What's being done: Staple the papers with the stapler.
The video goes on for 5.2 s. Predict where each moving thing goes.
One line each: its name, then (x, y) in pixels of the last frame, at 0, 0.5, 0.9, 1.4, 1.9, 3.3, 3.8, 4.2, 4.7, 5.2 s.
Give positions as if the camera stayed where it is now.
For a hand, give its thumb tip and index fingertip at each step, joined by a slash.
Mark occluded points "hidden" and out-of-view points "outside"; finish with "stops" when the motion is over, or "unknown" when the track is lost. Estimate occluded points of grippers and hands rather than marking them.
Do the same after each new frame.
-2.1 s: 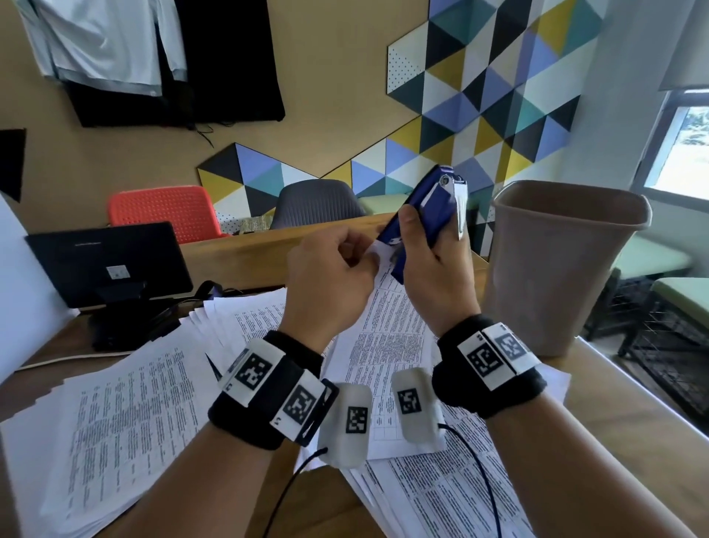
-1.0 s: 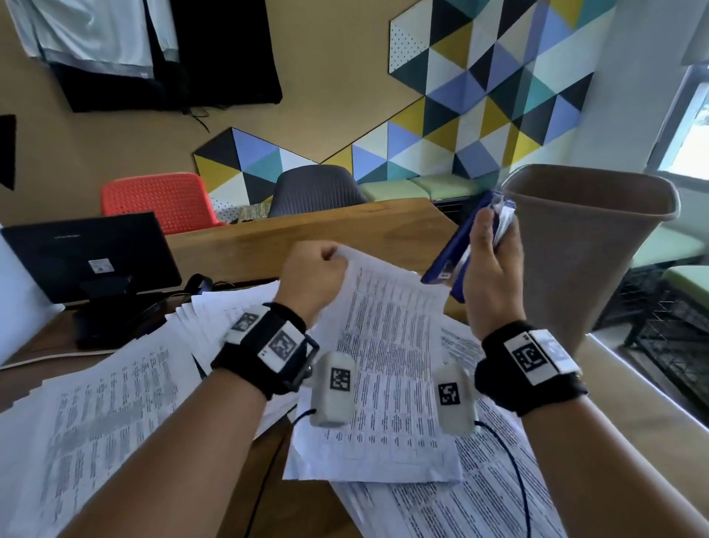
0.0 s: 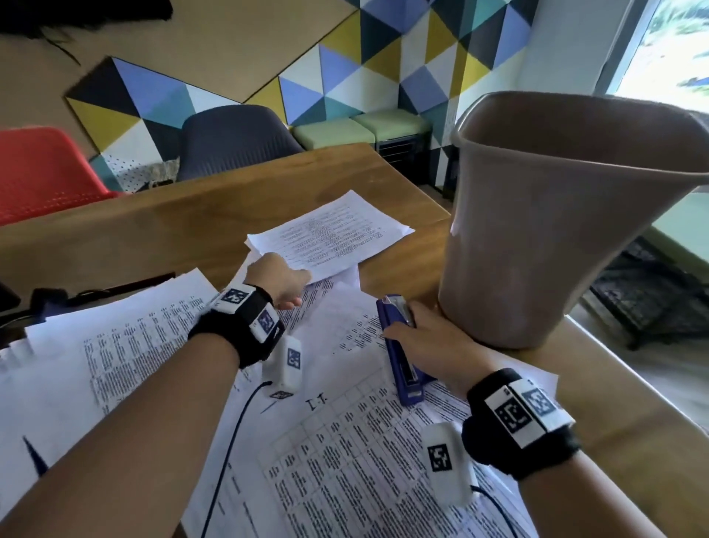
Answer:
blue stapler: (401, 353) (383, 326) (430, 352) (402, 429) (351, 448) (337, 502) (316, 497) (311, 498) (308, 497) (307, 492)
set of printed sheets marked I.T.: (360, 455) (360, 455) (360, 455) (374, 505) outside (305, 403) (293, 396) (282, 404) (284, 393) (281, 393)
left hand: (307, 275)/(295, 287) (300, 419)/(283, 358) (274, 495)/(246, 419) (246, 427)/(254, 422) (247, 421)/(266, 437) (262, 392)/(267, 369) (265, 394)/(262, 366) (261, 397)/(255, 386) (251, 392)/(255, 367) (248, 392)/(246, 363)
right hand: (387, 326)/(398, 335) (371, 299)/(384, 326) (395, 366)/(408, 270) (390, 424)/(380, 353) (304, 444)/(305, 377) (305, 452)/(284, 392) (282, 444)/(266, 395) (274, 443)/(256, 388) (271, 446)/(253, 388) (269, 437)/(250, 384)

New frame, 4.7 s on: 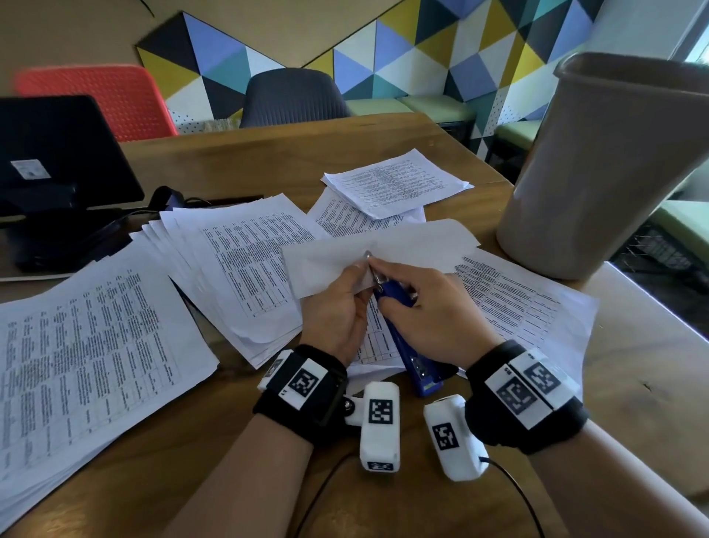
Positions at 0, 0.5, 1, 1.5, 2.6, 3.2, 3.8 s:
blue stapler: (408, 336) (407, 333) (390, 324) (399, 328) (397, 333) (402, 318) (397, 307)
set of printed sheets marked I.T.: (368, 286) (367, 285) (362, 274) (357, 275) (356, 278) (337, 280) (322, 281)
left hand: (360, 264)/(356, 254) (359, 264)/(352, 247) (354, 266)/(353, 251) (350, 256)/(343, 241) stops
right hand: (382, 297)/(369, 255) (381, 290)/(367, 252) (373, 286)/(363, 239) (372, 287)/(360, 245) (370, 285)/(355, 245) (371, 287)/(360, 242) (373, 288)/(364, 243)

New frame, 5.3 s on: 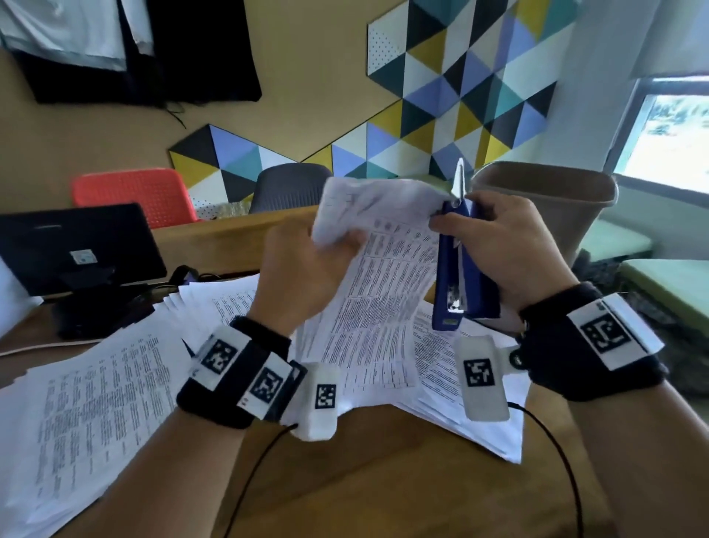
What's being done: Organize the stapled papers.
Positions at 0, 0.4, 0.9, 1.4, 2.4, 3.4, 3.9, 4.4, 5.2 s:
blue stapler: (460, 264) (450, 316) (411, 406) (399, 404) (390, 388) (378, 373) (413, 357) (486, 215) (475, 278)
set of printed sheets marked I.T.: (366, 300) (396, 353) (398, 425) (398, 431) (391, 427) (400, 428) (402, 421) (420, 421) (419, 427)
left hand: (367, 226)/(359, 242) (325, 263)/(324, 266) (337, 357)/(341, 347) (338, 356)/(346, 348) (340, 355)/(347, 346) (341, 360)/(344, 349) (341, 359)/(344, 351) (344, 352)/(335, 354) (348, 350)/(343, 356)
right hand: (433, 219)/(440, 210) (414, 272)/(423, 251) (379, 368)/(377, 353) (371, 362)/(364, 346) (363, 350)/(357, 321) (367, 351)/(355, 327) (395, 302)/(386, 275) (505, 169)/(499, 162) (460, 222)/(468, 228)

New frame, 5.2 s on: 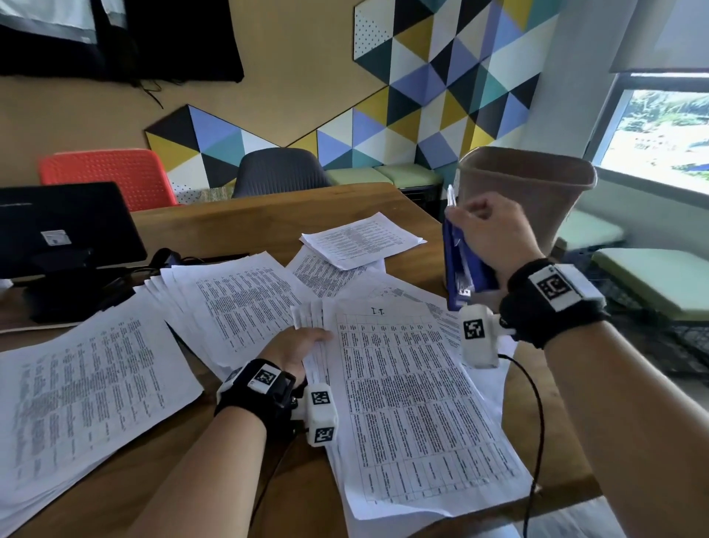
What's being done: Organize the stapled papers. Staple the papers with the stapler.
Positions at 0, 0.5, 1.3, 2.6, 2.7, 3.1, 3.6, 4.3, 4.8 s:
blue stapler: (461, 257) (466, 352) (471, 345) (471, 345) (471, 345) (471, 345) (471, 345) (428, 284) (402, 270)
set of printed sheets marked I.T.: (404, 405) (401, 395) (388, 243) (389, 247) (388, 249) (383, 253) (365, 384) (353, 400) (349, 388)
left hand: (335, 332)/(330, 339) (330, 336)/(331, 330) (332, 189)/(309, 163) (299, 158)/(312, 110) (300, 152)/(314, 112) (285, 148)/(303, 114) (297, 275)/(319, 274) (318, 285)/(325, 284) (316, 258)/(327, 256)
right hand: (447, 204)/(454, 211) (433, 319)/(444, 309) (443, 219)/(451, 199) (415, 260)/(416, 252) (419, 248)/(420, 236) (421, 225)/(421, 229) (411, 297)/(422, 298) (422, 260)/(431, 256) (396, 236)/(404, 240)

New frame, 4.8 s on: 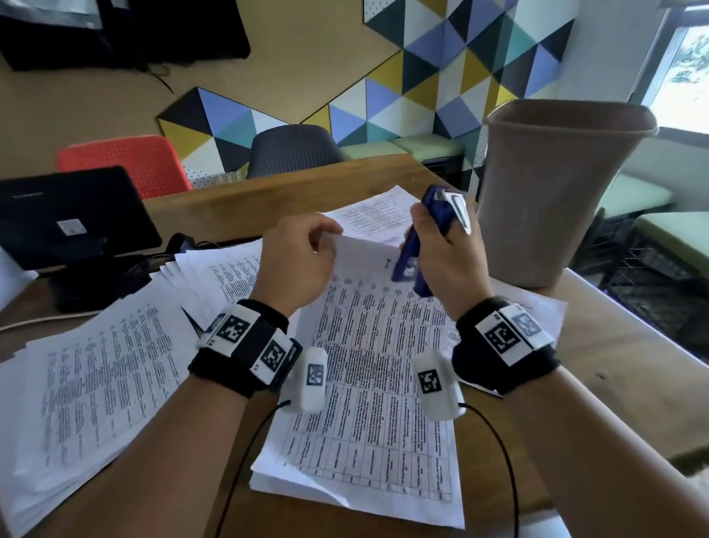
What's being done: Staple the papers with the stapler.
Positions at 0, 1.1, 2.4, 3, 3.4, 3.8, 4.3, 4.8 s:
blue stapler: (428, 238) (508, 348) (508, 348) (508, 348) (508, 348) (508, 348) (494, 335) (444, 195)
set of printed sheets marked I.T.: (371, 372) (356, 256) (359, 256) (356, 218) (370, 232) (385, 301) (366, 355) (376, 369)
left hand: (330, 234)/(341, 231) (237, 242)/(240, 214) (277, 277)/(275, 253) (237, 209)/(253, 201) (302, 137)/(316, 88) (278, 159)/(280, 132) (293, 235)/(298, 224) (349, 247)/(348, 227)
right hand: (417, 204)/(426, 208) (455, 285)/(453, 271) (438, 290)/(432, 271) (450, 284)/(443, 266) (399, 192)/(436, 133) (436, 225)/(429, 224) (488, 338)/(510, 327) (428, 202)/(428, 204)

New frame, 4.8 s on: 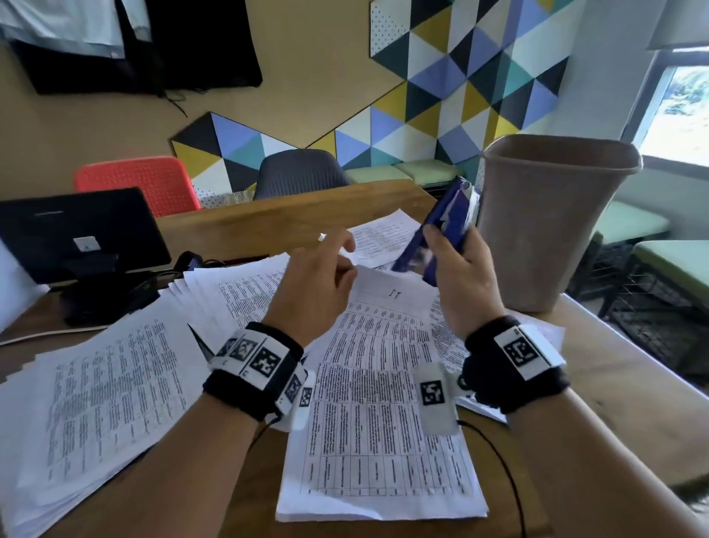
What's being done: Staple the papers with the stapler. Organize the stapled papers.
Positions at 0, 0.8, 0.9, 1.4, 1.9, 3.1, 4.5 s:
blue stapler: (441, 227) (434, 231) (434, 228) (458, 266) (450, 301) (451, 305) (422, 310)
set of printed sheets marked I.T.: (377, 388) (381, 391) (380, 391) (376, 387) (359, 371) (351, 244) (351, 244)
set of printed sheets: (465, 346) (465, 346) (465, 346) (465, 346) (465, 346) (465, 346) (425, 408)
left hand: (353, 270)/(352, 251) (392, 270)/(393, 247) (393, 270)/(398, 247) (334, 254)/(341, 250) (321, 262)/(327, 261) (385, 322)/(373, 290) (370, 298)/(381, 305)
right hand: (428, 229)/(428, 231) (415, 216)/(421, 251) (416, 214)/(423, 251) (469, 233)/(463, 246) (443, 283)/(442, 295) (442, 282)/(444, 294) (406, 315)/(406, 274)

